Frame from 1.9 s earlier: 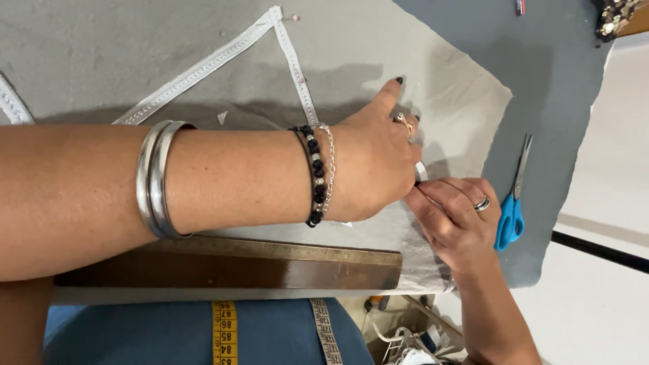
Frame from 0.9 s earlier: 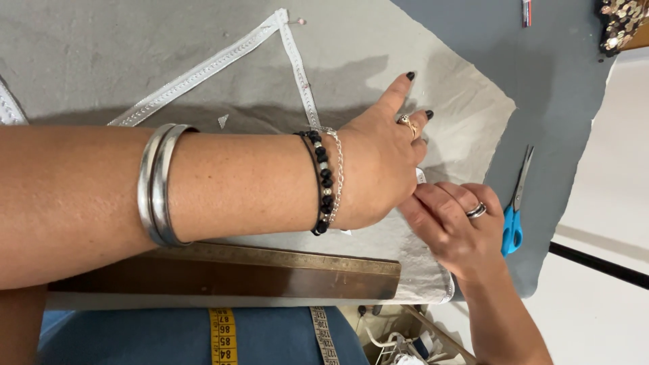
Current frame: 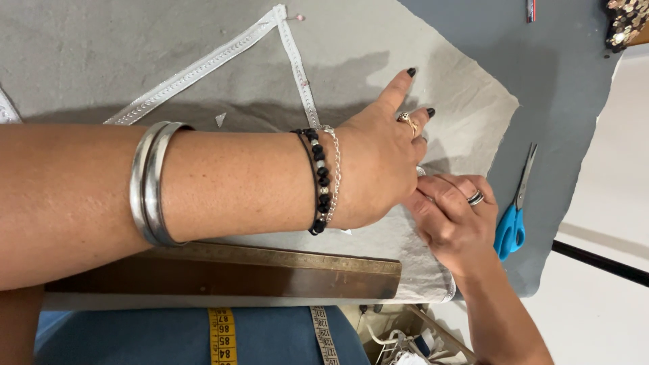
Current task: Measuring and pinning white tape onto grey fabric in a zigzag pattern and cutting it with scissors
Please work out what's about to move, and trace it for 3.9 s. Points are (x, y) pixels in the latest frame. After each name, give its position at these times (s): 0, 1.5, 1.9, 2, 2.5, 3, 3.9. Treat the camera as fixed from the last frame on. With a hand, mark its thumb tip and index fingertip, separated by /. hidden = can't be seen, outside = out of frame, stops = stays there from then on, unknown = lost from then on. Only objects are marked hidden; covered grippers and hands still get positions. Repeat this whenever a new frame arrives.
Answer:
long white tape: (420, 171) (419, 172) (382, 204) (382, 204) (384, 205) (383, 206) (403, 190)
left hand: (362, 216)/(398, 184) (376, 189)/(380, 188) (374, 187)/(377, 188) (374, 188)/(375, 190) (364, 215)/(372, 195) (365, 217)/(378, 191) (360, 258)/(361, 255)
right hand: (432, 187)/(401, 191) (424, 188)/(397, 188) (411, 190)/(402, 195) (409, 193)/(400, 194) (410, 194)/(401, 194) (403, 195)/(394, 192) (441, 189)/(442, 181)

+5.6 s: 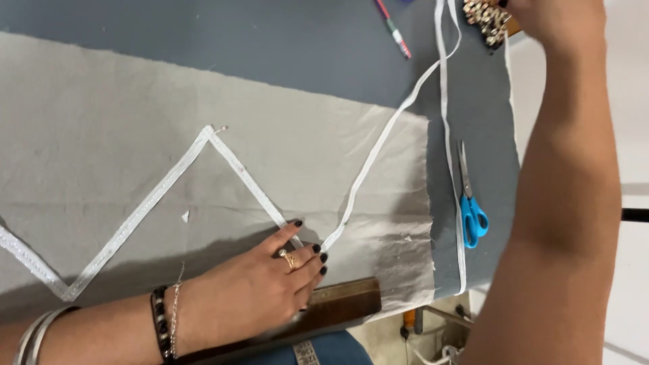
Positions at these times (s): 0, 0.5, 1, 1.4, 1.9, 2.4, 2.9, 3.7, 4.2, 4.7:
long white tape: (377, 148) (377, 148) (377, 148) (377, 148) (393, 146) (383, 159) stops
left hand: (294, 296)/(319, 277) (305, 296)/(324, 280) (310, 301)/(324, 281) (308, 305)/(321, 288) (307, 308)/(322, 291) (305, 300)/(320, 292) (320, 305)/(332, 283) (322, 305)/(331, 284) (263, 361)/(289, 342) (271, 313)/(289, 301)
right hand: (516, 2)/(531, 12) (420, 127)/(431, 128) (435, 129)/(448, 111) (400, 122)/(424, 103) (408, 121)/(428, 108) (425, 120)/(446, 106) (349, 213)/(369, 159) (384, 201)/(397, 166) (479, 232)/(474, 212) (480, 250)/(487, 218)

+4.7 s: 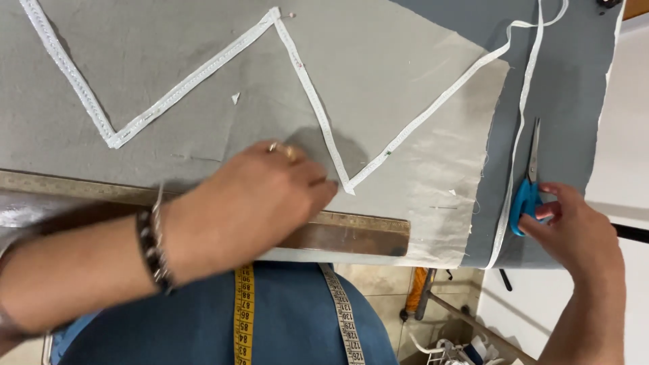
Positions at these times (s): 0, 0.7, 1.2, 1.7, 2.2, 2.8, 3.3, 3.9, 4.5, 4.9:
blue-handled scissors: (530, 185) (526, 220) (537, 233) (469, 252) (347, 202) (342, 185) (338, 176) (339, 185) (496, 205) (562, 173)
short white tape strip: (314, 101) (314, 101) (316, 97) (314, 80) (290, 53) (297, 59) (298, 60) (304, 65) (312, 77) (326, 92)
left hand: (300, 210)/(320, 204) (326, 163)/(329, 182) (333, 167)/(335, 179) (345, 168)/(350, 180) (343, 107)/(345, 119) (342, 108)/(350, 118) (338, 110)/(337, 122) (342, 113)/(345, 119) (347, 146)/(359, 145) (324, 123)/(366, 126)
right hand: (528, 224)/(544, 194) (534, 256)/(539, 236) (539, 268)/(541, 249) (445, 298)/(431, 239) (327, 232)/(326, 210) (321, 218)/(320, 196) (318, 212)/(319, 191) (315, 220)/(317, 203) (474, 229)/(502, 200) (567, 202)/(575, 178)

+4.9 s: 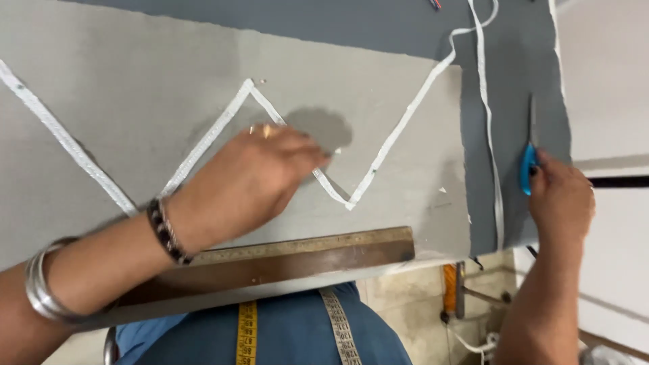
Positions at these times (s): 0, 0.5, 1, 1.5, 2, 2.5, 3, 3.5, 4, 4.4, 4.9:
left hand: (295, 172)/(330, 165) (296, 204)/(322, 190) (303, 200)/(324, 186) (323, 225)/(340, 206) (321, 222)/(335, 210) (321, 221)/(336, 209) (323, 220)/(337, 209) (317, 220)/(336, 203) (315, 220)/(332, 206) stops
right hand: (543, 175)/(544, 152) (339, 206)/(346, 195) (365, 200)/(361, 198) (357, 194)/(351, 191) (353, 201)/(350, 193) (360, 199)/(362, 197) (360, 193)/(353, 187) (364, 238)/(358, 188) (368, 266)/(355, 208) (369, 263)/(357, 209) (373, 261)/(359, 212)

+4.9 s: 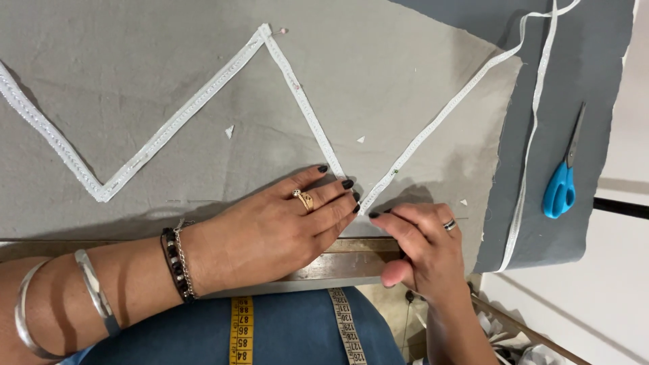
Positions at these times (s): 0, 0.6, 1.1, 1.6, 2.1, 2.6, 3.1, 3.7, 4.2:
left hand: (329, 231)/(352, 214) (332, 229)/(347, 221) (337, 222)/(346, 211) (334, 228)/(350, 217) (335, 225)/(351, 216) (332, 194)/(343, 175) (350, 242)/(357, 209) (344, 262)/(356, 217) (346, 265)/(358, 220)
right hand: (387, 285)/(376, 218) (387, 286)/(376, 216) (392, 283)/(376, 213) (392, 282)/(377, 212) (397, 282)/(379, 212) (398, 277)/(380, 211) (387, 281)/(372, 212) (377, 287)/(375, 215) (363, 288)/(368, 220)

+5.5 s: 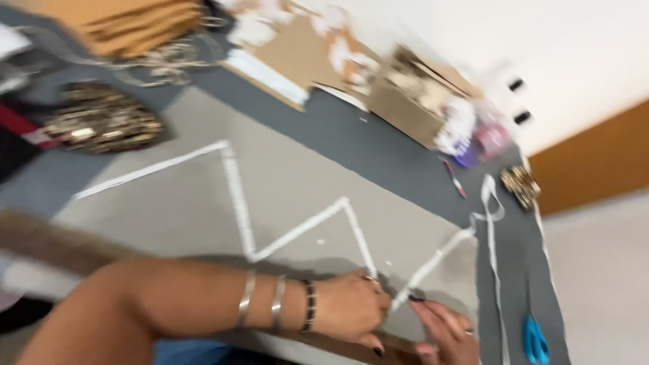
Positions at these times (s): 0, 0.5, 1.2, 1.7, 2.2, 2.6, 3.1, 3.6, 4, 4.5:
large sequined pincushion: (103, 120) (103, 120) (103, 120) (103, 120) (167, 101) (526, 172) (491, 201) stops
right hand: (427, 347)/(414, 307) (236, 132)/(234, 96) (173, 83)/(156, 66) (106, 139)/(81, 43) (188, 124)/(175, 76) (507, 199)/(540, 168) (525, 195)/(524, 196) (474, 333)/(472, 324) (454, 327)/(454, 318) (445, 322)/(447, 315)

